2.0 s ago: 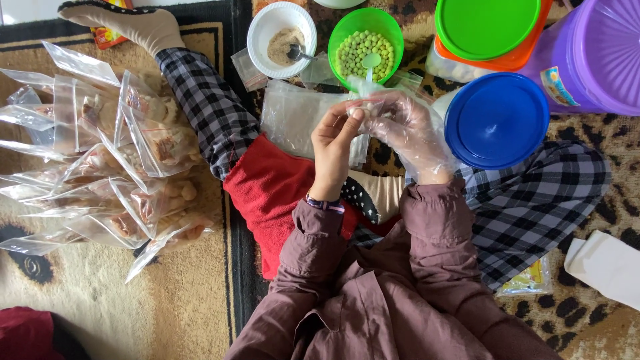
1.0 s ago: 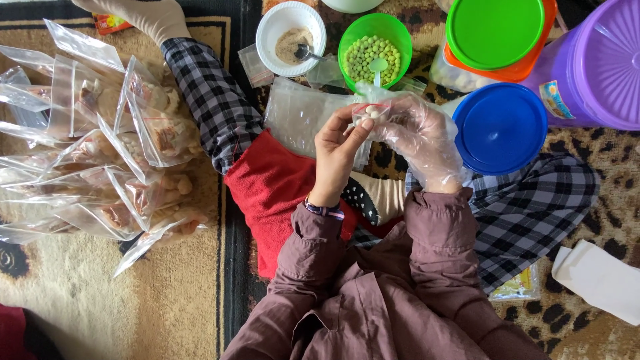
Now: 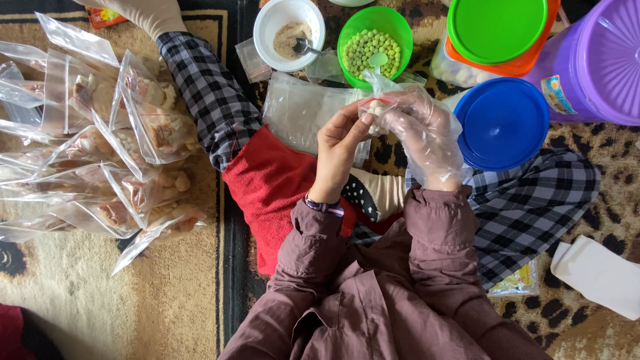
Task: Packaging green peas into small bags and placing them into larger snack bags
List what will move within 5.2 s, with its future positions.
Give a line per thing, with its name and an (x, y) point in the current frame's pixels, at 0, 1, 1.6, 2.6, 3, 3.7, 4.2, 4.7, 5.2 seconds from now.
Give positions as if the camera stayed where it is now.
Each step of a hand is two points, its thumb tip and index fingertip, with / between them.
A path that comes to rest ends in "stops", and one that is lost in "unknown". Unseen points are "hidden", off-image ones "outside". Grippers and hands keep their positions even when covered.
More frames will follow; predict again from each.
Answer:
small zip bag of white snack pieces: (378, 116) (373, 121) (369, 123) (371, 134) (369, 173) (381, 186) (383, 144) (377, 131) (366, 135)
left hand: (371, 115)/(371, 99) (362, 116)/(364, 106) (358, 114)/(360, 108) (352, 125)/(355, 121) (357, 149)/(355, 143) (380, 170)/(371, 159) (375, 126)/(371, 121) (367, 119)/(368, 117) (361, 122)/(361, 121)
right hand: (384, 109)/(378, 99) (378, 122)/(381, 96) (379, 114)/(377, 108) (394, 122)/(392, 118) (379, 170)/(378, 167) (398, 164)/(404, 160) (384, 130)/(389, 123) (387, 122)/(392, 112) (373, 124)/(373, 122)

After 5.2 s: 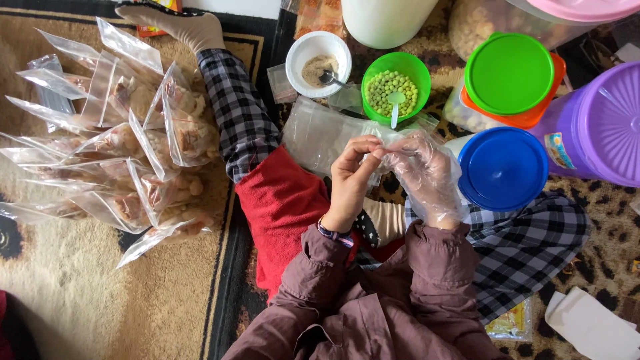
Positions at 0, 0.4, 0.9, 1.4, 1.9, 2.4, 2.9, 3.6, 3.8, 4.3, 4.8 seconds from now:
small zip bag of white snack pieces: (383, 163) (381, 158) (384, 162) (383, 161) (385, 164) (372, 189) (377, 193) (385, 176) (392, 170) (382, 166) (364, 148)
left hand: (380, 151)/(379, 150) (370, 145)/(370, 145) (376, 151)/(375, 149) (376, 153)/(376, 150) (377, 153)/(377, 149) (372, 185)/(371, 184) (371, 186)/(370, 185) (352, 177)/(362, 161) (360, 173)/(358, 157) (379, 171)/(378, 158) (360, 154)/(358, 152)
right hand: (391, 155)/(391, 152) (403, 149)/(401, 145) (400, 152)/(402, 152) (400, 158)/(405, 155) (392, 158)/(397, 160) (379, 181)/(379, 184) (380, 191)/(386, 196) (387, 181)/(391, 181) (399, 175)/(400, 178) (391, 169)/(392, 169) (386, 142)/(389, 147)

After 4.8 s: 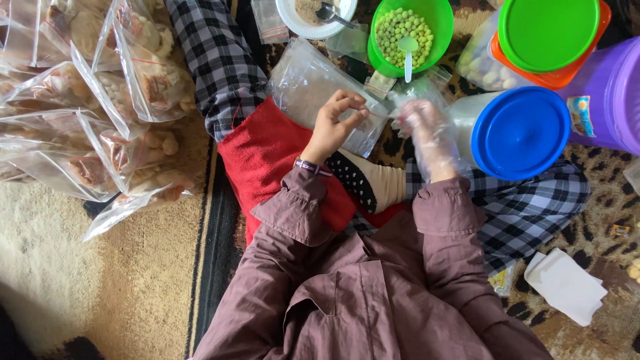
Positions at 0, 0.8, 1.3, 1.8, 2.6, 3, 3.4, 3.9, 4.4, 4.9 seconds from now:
small zip bag of white snack pieces: (372, 108) (360, 86) (377, 83) (381, 81) (389, 76) stops
pale green plastic spoon: (408, 52) (413, 21) (415, 26) stops
left hand: (367, 114)/(365, 112) (353, 90)/(350, 90) (378, 92)/(372, 94) (383, 88)/(378, 90) (381, 86)/(371, 91) (285, 134)/(264, 107) (262, 162)/(217, 144) (279, 195)/(247, 171) (293, 202)/(253, 175) (296, 212)/(254, 184)
right hand: (400, 103)/(401, 108) (414, 85)/(443, 76) (404, 132)/(405, 123) (411, 131)/(401, 124) (413, 130)/(403, 126) (399, 139)/(403, 124) (369, 158)/(374, 134) (271, 194)/(258, 167) (294, 205)/(283, 180) (468, 190)/(463, 173)

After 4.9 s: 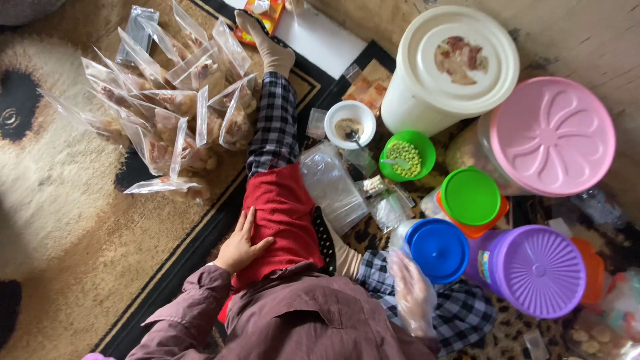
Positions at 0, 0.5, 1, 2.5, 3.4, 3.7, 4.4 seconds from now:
small empty clear zip bag: hidden hidden hidden hidden (400, 206) (391, 206) (368, 223)
left hand: (273, 240)/(253, 207) (292, 203)/(285, 170) (287, 198)/(281, 168) (304, 198)/(304, 170) (397, 216)/(405, 193) (392, 205)/(405, 192) (385, 206)/(386, 204)
right hand: (394, 267)/(395, 255) (428, 228)/(435, 219) (417, 229)/(427, 220) (374, 229)/(368, 228) (370, 232)/(366, 230) (368, 231)/(364, 228) (359, 245)/(359, 237)

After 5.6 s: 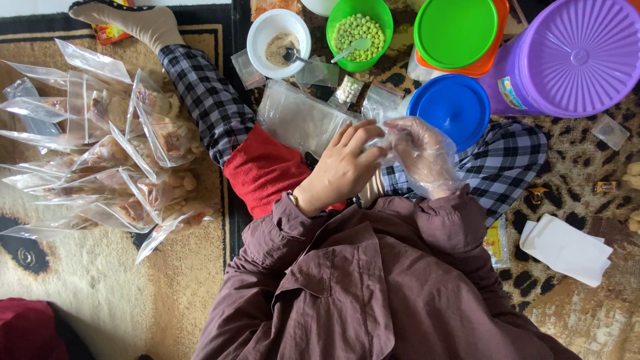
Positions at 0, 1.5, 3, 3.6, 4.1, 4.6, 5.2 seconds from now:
small empty clear zip bag: (385, 143) (374, 142) (367, 149) (364, 158) (369, 158) (365, 156) (359, 158)
left hand: (383, 161)/(384, 155) (388, 183)/(371, 107) (383, 174)/(360, 119) (371, 161)/(374, 141) (379, 183)/(375, 145) (386, 176)/(380, 139) (371, 175)/(368, 142)
right hand: (393, 137)/(383, 130) (387, 136)/(386, 116) (386, 152)/(389, 134) (361, 179)/(363, 175) (372, 180)/(374, 181) (369, 176)/(371, 174) (372, 169)/(376, 164)

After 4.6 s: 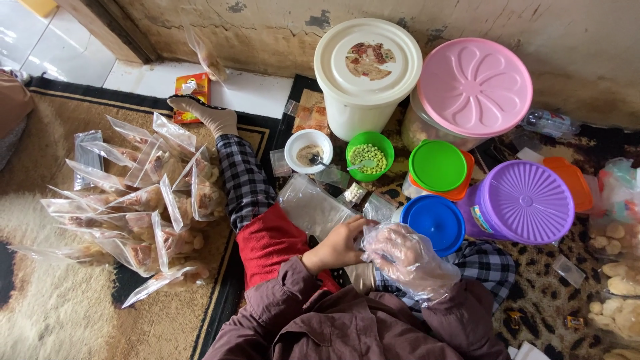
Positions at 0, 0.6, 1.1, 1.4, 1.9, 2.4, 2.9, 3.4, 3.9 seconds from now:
small empty clear zip bag: (367, 238) (361, 240) (362, 221) (349, 231) (363, 239) (377, 240) (392, 219) (390, 222) (356, 216)
left hand: (381, 260)/(379, 228) (368, 258)/(369, 231) (335, 218)/(337, 214) (360, 258)/(366, 214) (373, 265)/(378, 229) (384, 265)/(386, 229) (398, 236)/(394, 205) (398, 239)/(397, 209) (369, 230)/(363, 204)
right hand: (369, 253)/(371, 252) (371, 249)/(375, 245) (377, 230)/(372, 225) (357, 241)/(350, 236) (361, 247)/(359, 243) (382, 252)/(380, 245) (417, 236)/(425, 220) (424, 244)/(416, 234) (472, 229)/(472, 206)

